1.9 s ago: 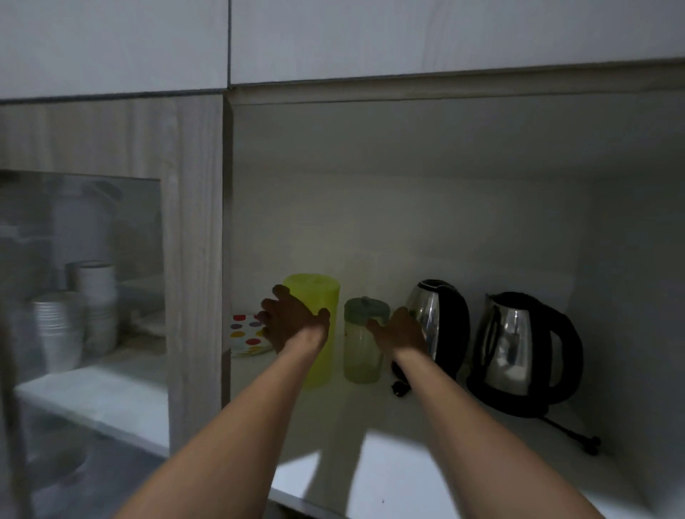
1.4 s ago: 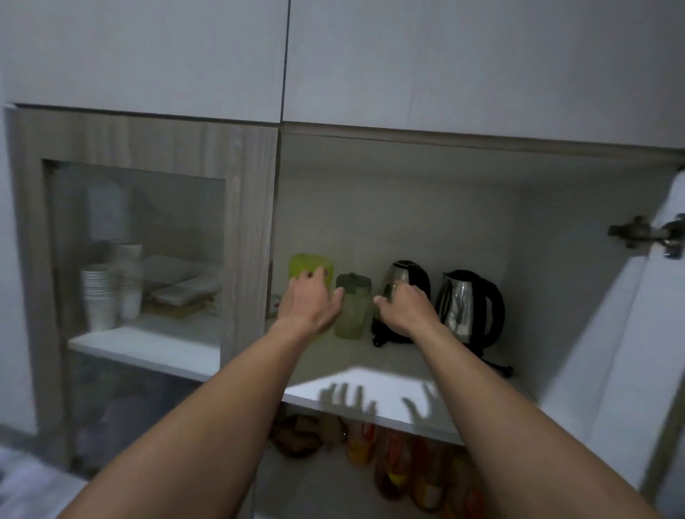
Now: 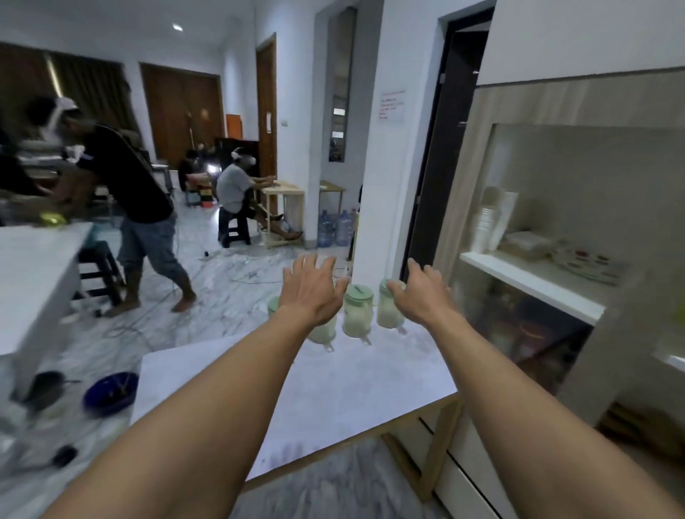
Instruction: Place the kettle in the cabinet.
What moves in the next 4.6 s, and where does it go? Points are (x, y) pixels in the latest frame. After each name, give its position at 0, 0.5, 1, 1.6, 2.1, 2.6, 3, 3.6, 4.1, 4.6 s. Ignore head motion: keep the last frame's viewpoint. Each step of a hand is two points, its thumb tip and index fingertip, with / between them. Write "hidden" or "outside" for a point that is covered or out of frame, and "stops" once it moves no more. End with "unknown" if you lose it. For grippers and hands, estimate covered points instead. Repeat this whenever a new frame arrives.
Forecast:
clear pitcher with green lid: (274, 308) (274, 308) (274, 308) (279, 310) (271, 295) (284, 253) (344, 240) (557, 309) outside outside
clear pitcher with green lid: (323, 330) (323, 330) (323, 330) (318, 313) (311, 308) (340, 277) (427, 274) outside outside outside
left hand: (345, 275)/(330, 256) (267, 284)/(257, 269) (283, 310)/(273, 301) (293, 319)/(289, 325) (275, 303)/(273, 308) (283, 258)/(283, 266) (347, 232)/(348, 244) (575, 290)/(572, 317) outside outside
right hand: (391, 280)/(413, 261) (305, 287)/(321, 271) (315, 306)/(327, 293) (314, 315)/(318, 318) (312, 306)/(314, 310) (341, 271)/(341, 277) (424, 266)/(422, 273) outside outside outside

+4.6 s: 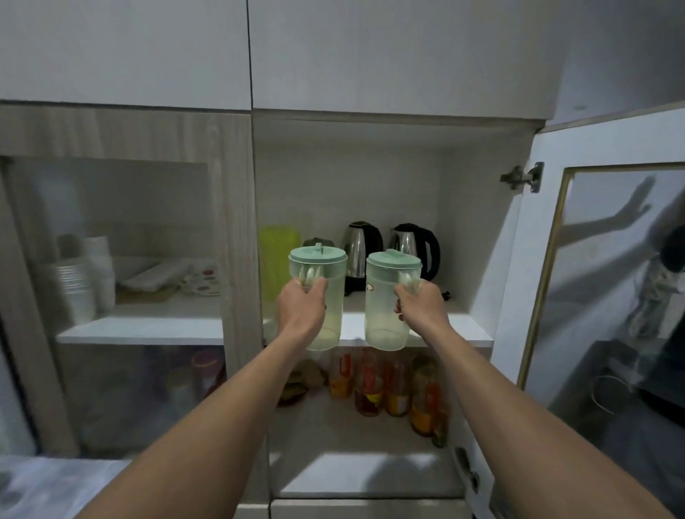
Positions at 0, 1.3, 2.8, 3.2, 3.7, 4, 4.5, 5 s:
clear pitcher with green lid: (318, 293) (318, 267) (313, 277) stops
clear pitcher with green lid: (391, 299) (357, 271) (352, 269) stops
left hand: (321, 280)/(323, 292) (323, 267)/(322, 276) (198, 307)/(176, 290) (18, 389)/outside outside outside outside outside
right hand: (400, 290)/(400, 299) (357, 270)/(361, 276) (251, 292)/(271, 268) (130, 339)/(150, 317) outside/(8, 387) outside outside outside

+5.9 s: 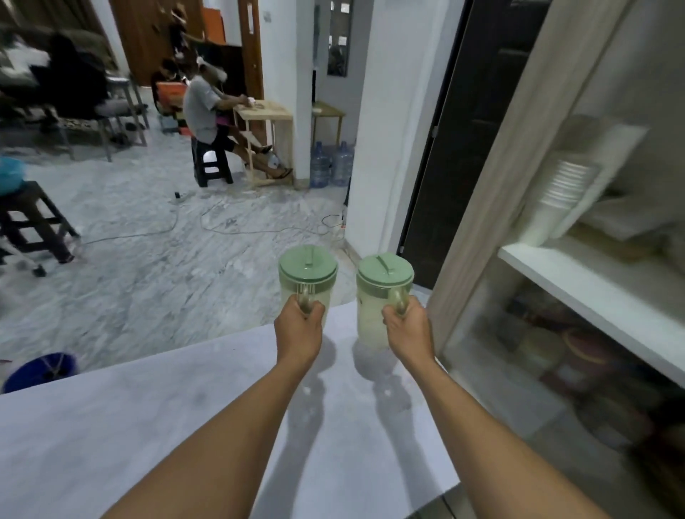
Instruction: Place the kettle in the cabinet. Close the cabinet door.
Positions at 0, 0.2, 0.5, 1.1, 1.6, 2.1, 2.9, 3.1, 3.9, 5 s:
clear pitcher with green lid: (307, 282) (310, 278) (346, 283) hidden hidden hidden hidden hidden hidden hidden
clear pitcher with green lid: (383, 297) (401, 301) (473, 326) hidden hidden hidden hidden hidden hidden hidden
left hand: (315, 302)/(313, 311) (312, 300)/(310, 311) (344, 306)/(343, 322) unknown
right hand: (389, 309)/(390, 312) (407, 313)/(406, 315) (486, 347)/(485, 352) unknown

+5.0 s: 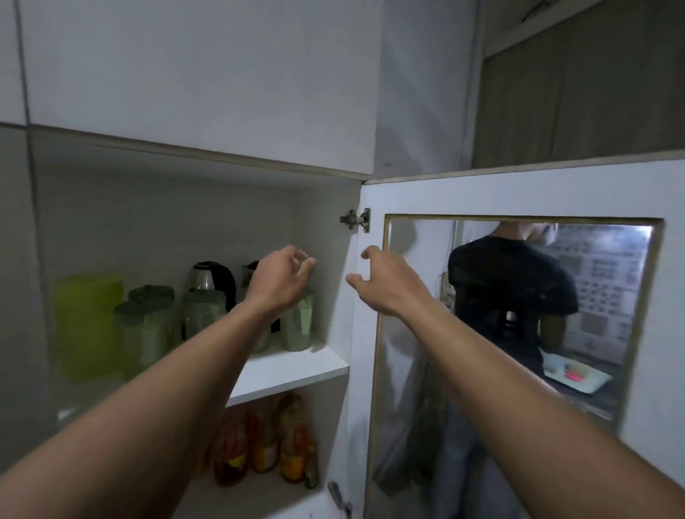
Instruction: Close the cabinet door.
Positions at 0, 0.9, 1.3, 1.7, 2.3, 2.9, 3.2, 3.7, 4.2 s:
wood-framed glass cabinet door: (514, 342) (516, 330) (544, 312) (562, 354) (368, 471) (230, 334) (234, 308) (241, 302) (245, 300)
left hand: (311, 256)/(305, 262) (671, 145)/(651, 151) outside/(675, 152) outside outside/(379, 34) (20, 142)/(0, 55) (71, 200)/(72, 137) (139, 217)/(108, 180) (143, 213)/(114, 183)
right hand: (350, 271)/(367, 251) outside outside outside (385, 113)/(370, 114) (184, 201)/(223, 152) (202, 203)/(228, 163) (219, 223)/(237, 185) (221, 228)/(236, 187)

